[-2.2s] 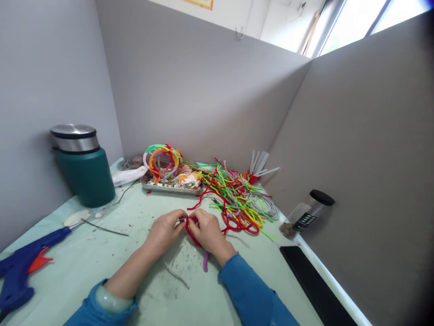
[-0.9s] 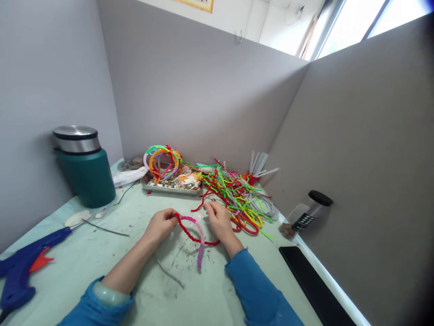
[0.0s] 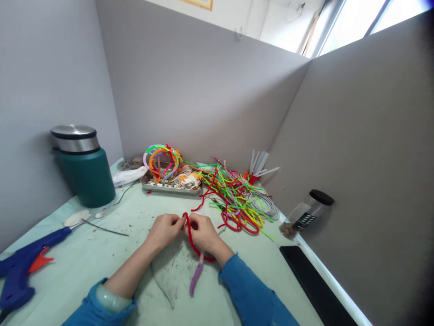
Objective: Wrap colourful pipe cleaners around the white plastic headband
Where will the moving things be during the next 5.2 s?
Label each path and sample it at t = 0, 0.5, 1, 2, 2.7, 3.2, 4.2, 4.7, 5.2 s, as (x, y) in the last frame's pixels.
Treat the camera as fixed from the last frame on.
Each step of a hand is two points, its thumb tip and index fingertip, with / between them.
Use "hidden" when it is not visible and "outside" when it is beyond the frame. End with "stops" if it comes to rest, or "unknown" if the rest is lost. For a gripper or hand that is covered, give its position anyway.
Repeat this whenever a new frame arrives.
white headband partly wrapped in pink and purple: (186, 224) (178, 230) (180, 225) (188, 220) (191, 216) (193, 214) (192, 213) (181, 202) (172, 196)
red pipe cleaner: (195, 249) (190, 245) (187, 243) (197, 197) (204, 194) (206, 204) (184, 230) (177, 230) (184, 224)
left hand: (185, 218)/(177, 232) (181, 211)/(175, 234) (184, 208)/(182, 221) (184, 221)/(192, 220) (184, 215)/(185, 217) (188, 217)/(188, 220) (187, 216)/(186, 225) (177, 207)/(176, 212) (165, 204)/(164, 207)
right hand: (189, 228)/(189, 231) (187, 231)/(185, 233) (187, 232)/(184, 234) (190, 220)/(191, 223) (199, 208)/(192, 213) (189, 218)/(187, 218) (191, 215)/(188, 215) (178, 233)/(178, 230) (183, 228)/(183, 227)

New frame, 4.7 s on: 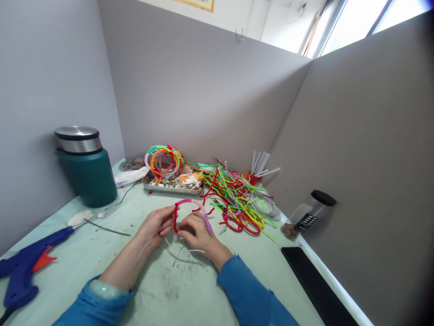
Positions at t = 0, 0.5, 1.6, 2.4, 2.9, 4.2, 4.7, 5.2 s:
white headband partly wrapped in pink and purple: (182, 202) (173, 196) (187, 216) (192, 226) (195, 226) (189, 215) (184, 210) (185, 211)
red pipe cleaner: (178, 230) (185, 224) (199, 222) (199, 217) (194, 218) (198, 210) (187, 224) (187, 222)
left hand: (178, 207)/(177, 213) (166, 204)/(165, 207) (185, 215)/(183, 223) (194, 227)/(191, 235) (195, 225)/(190, 235) (186, 214)/(185, 218) (183, 211)/(181, 213) (184, 213)/(185, 211)
right hand: (178, 233)/(179, 230) (184, 228)/(184, 228) (195, 220)/(194, 208) (193, 219)/(190, 222) (196, 215)/(196, 220) (201, 210)/(197, 212) (191, 221)/(189, 217) (185, 228)/(186, 222)

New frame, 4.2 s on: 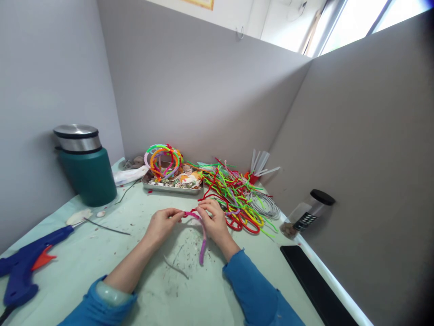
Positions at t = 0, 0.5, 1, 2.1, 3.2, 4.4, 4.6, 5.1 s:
white headband partly wrapped in pink and purple: (189, 214) (184, 209) (185, 210) (188, 217) (180, 209) (190, 224) (192, 228) (195, 223)
red pipe cleaner: (198, 209) (186, 223) (187, 221) (190, 216) (183, 216) (197, 203) (194, 208) (194, 215)
left hand: (186, 213)/(185, 217) (183, 210)/(180, 212) (184, 211)/(185, 210) (187, 217)/(189, 218) (175, 211)/(178, 214) (191, 219)/(183, 231) (192, 222)/(184, 233) (194, 223)/(192, 226)
right hand: (201, 209)/(196, 211) (191, 220)/(189, 216) (185, 227)/(186, 221) (189, 217)/(187, 218) (184, 221)/(178, 216) (204, 210)/(199, 197) (197, 216)/(188, 209) (198, 215)/(195, 214)

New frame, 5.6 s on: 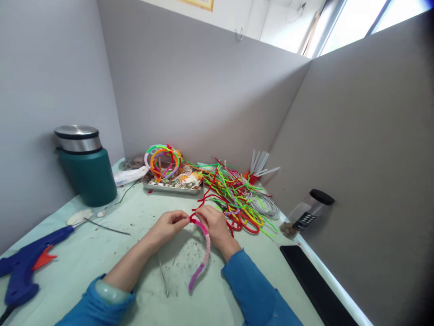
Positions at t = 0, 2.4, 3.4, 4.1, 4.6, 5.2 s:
white headband partly wrapped in pink and purple: (194, 221) hidden (185, 213) (186, 216) (192, 223) (192, 225)
red pipe cleaner: (193, 216) (184, 219) (191, 218) (199, 212) (201, 205) (192, 208)
right hand: (197, 215)/(195, 216) (188, 224)/(185, 225) (199, 211)/(195, 210) (199, 209)/(196, 215) (208, 205)/(205, 206) (198, 214)/(192, 207)

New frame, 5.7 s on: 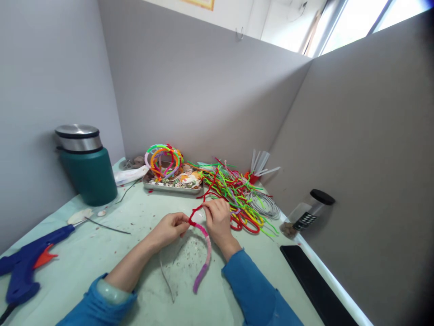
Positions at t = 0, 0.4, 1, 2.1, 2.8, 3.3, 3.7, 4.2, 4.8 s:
red pipe cleaner: (199, 208) (196, 212) (190, 220) (194, 232) (192, 234) (194, 234) (199, 246) stops
left hand: (192, 225)/(192, 228) (192, 221)/(192, 216) (190, 214)/(189, 216) (190, 216)/(188, 217) (188, 223)/(191, 215) (184, 225)/(190, 216) (185, 223)/(191, 220) (183, 223)/(189, 222) (188, 219)/(188, 222)
right hand: (206, 208)/(202, 207) (202, 211)/(200, 212) (195, 221)/(193, 220) (196, 216)/(194, 216) (194, 220)/(189, 223) (195, 219)/(191, 221) (194, 218)/(191, 221) (194, 221)/(191, 221) (193, 224)/(189, 225)

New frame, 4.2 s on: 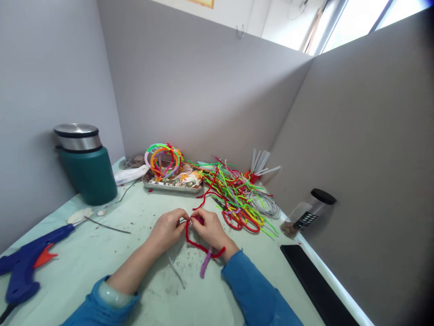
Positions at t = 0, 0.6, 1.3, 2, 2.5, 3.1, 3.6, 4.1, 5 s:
white headband partly wrapped in pink and purple: (189, 220) (189, 219) (189, 223) (191, 223) (196, 222) (196, 217) (187, 202) (183, 202) (182, 206)
red pipe cleaner: (199, 246) (201, 245) (198, 250) (201, 226) (214, 205) (213, 212) (205, 212) (192, 236) (188, 228)
left hand: (183, 223)/(189, 221) (188, 219)/(188, 222) (187, 218)/(182, 227) (189, 216)/(184, 225) (192, 222)/(193, 226) (191, 216)/(192, 213) (182, 204)/(182, 206) (180, 205)/(176, 212) (184, 208)/(184, 213)
right hand: (194, 220)/(191, 221) (193, 224)/(189, 225) (185, 226)/(187, 214) (198, 210)/(192, 209) (205, 203)/(200, 210) (195, 214)/(192, 222) (195, 213)/(194, 214) (185, 230)/(175, 226) (190, 227)/(180, 216)

